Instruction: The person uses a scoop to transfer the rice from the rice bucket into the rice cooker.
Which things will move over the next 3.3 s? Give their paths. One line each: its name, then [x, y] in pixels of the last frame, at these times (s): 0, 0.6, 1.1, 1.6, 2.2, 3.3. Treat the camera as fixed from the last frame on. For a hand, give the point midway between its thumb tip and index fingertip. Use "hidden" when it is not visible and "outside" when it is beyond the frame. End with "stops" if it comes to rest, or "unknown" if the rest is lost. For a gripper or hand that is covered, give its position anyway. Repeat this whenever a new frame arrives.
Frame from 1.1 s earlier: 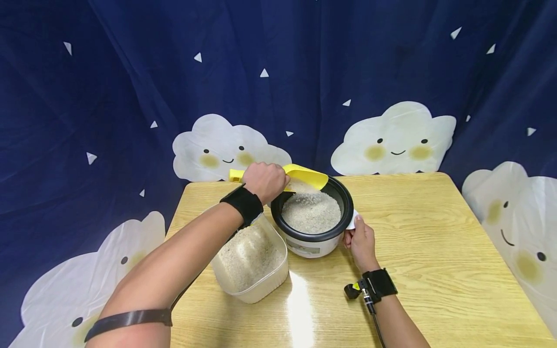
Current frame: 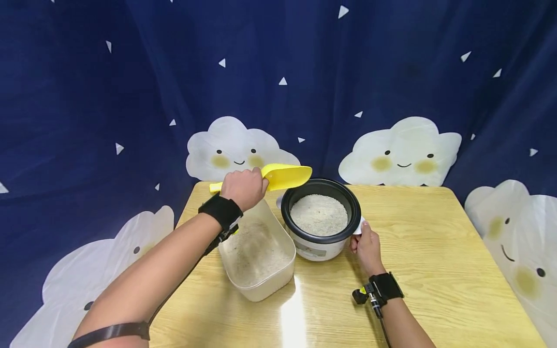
yellow plastic scoop: [282, 176] [225, 188] [190, 215] [177, 251] [182, 271] hidden
left hand: [260, 182] [202, 203] [174, 240] [167, 276] [174, 296] unknown

